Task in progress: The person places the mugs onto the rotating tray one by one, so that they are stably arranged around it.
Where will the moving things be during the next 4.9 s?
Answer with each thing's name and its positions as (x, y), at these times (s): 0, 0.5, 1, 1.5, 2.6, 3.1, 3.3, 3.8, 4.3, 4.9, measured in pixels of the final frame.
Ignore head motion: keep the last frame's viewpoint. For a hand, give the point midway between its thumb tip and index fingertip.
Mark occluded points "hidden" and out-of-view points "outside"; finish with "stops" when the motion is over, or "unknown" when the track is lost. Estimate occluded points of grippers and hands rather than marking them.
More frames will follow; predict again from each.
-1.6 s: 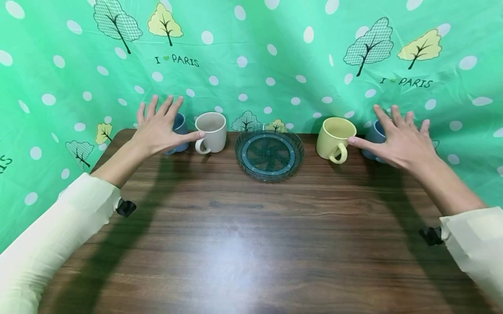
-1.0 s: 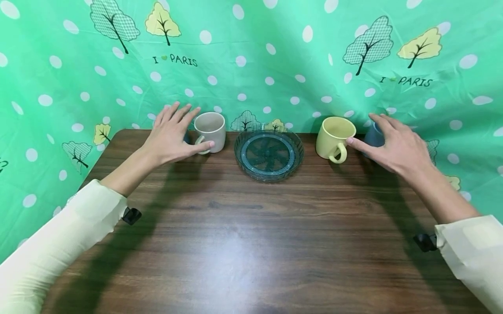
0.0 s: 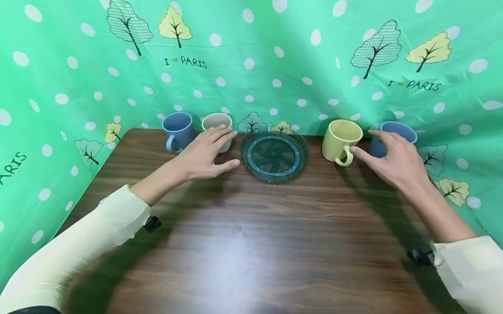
left hand: (244, 146) (251, 155) (250, 159) (252, 163) (251, 167) stops
right hand: (371, 138) (369, 146) (362, 151) (360, 153) (352, 156) (353, 157) (353, 158) (357, 160) (354, 161) (352, 154)

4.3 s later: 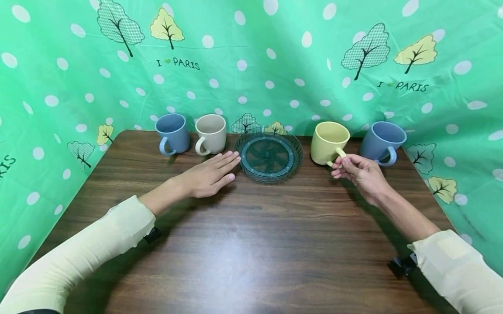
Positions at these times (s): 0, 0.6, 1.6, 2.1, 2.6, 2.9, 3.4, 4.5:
yellow mug: (329, 143) (325, 136) (314, 133) (303, 136) (292, 139) (287, 141) (277, 145) (260, 152)
right hand: (346, 161) (344, 154) (334, 152) (324, 155) (314, 157) (309, 159) (300, 162) (286, 167)

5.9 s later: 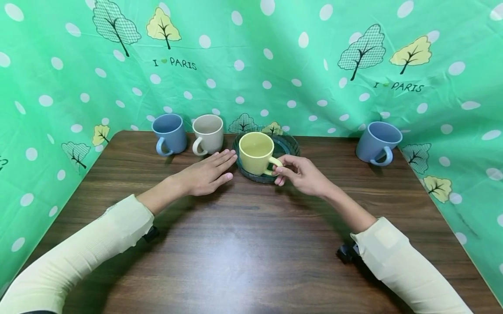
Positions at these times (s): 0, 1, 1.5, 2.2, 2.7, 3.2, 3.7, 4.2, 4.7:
left hand: (241, 166) (237, 166) (238, 171) (245, 179) (248, 183) (251, 187) unknown
right hand: (283, 171) (296, 163) (323, 156) (353, 151) (368, 150) (379, 150) (392, 150) (398, 153) (395, 155)

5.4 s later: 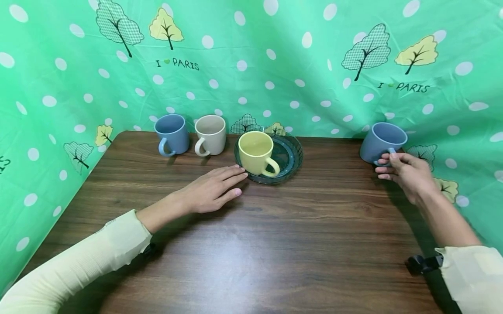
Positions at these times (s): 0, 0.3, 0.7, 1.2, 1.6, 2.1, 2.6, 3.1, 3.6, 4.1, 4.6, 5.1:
yellow mug: (255, 153) (254, 152) (253, 151) (252, 150) (250, 149) (249, 147) (248, 146) (248, 145) (248, 143) stops
blue mug: (384, 143) (384, 143) (383, 143) (382, 144) (380, 144) (373, 144) (366, 144) (356, 144) (345, 145) (335, 143) (326, 140) (316, 138)
left hand: (251, 184) (249, 182) (249, 181) (247, 179) (246, 177) (244, 175) (244, 173) (243, 170) unknown
right hand: (394, 155) (394, 154) (393, 155) (395, 155) (396, 157) (391, 158) (387, 159) (380, 160) (371, 162) (361, 159) (352, 156) (343, 153)

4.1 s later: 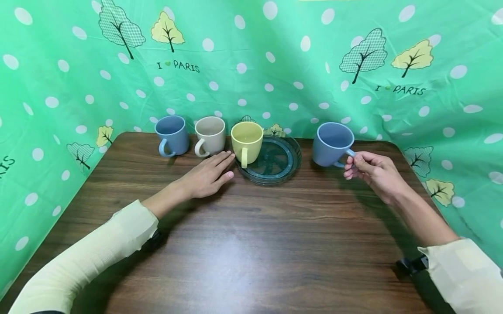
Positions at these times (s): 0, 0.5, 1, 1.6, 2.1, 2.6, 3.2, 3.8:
blue mug: (333, 144) (324, 142) (315, 140) (304, 139) (297, 142) (287, 147) (281, 151) (274, 154)
left hand: (240, 165) (240, 164) (244, 176) (251, 187) stops
right hand: (358, 160) (349, 157) (341, 155) (331, 152) (324, 154) (315, 159) (308, 162) (302, 164)

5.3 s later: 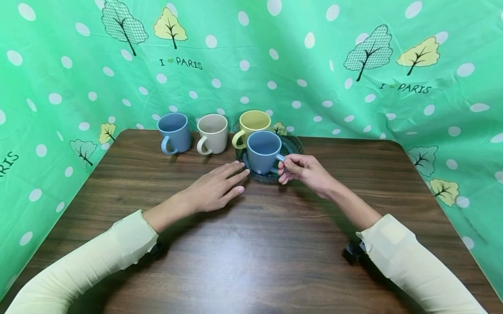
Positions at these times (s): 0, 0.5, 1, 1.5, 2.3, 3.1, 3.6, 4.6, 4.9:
yellow mug: (255, 130) (257, 129) (258, 128) (259, 127) (264, 126) (264, 125) (264, 125) (266, 126) (269, 126)
blue mug: (264, 152) (261, 152) (257, 151) (253, 149) (250, 145) stops
left hand: (253, 180) (251, 179) (250, 177) (250, 178) (248, 177) (223, 159) (210, 153) (207, 144) (210, 144)
right hand: (290, 166) (286, 167) (282, 165) (276, 164) (272, 158) (311, 143) (310, 143) (308, 146) (309, 148)

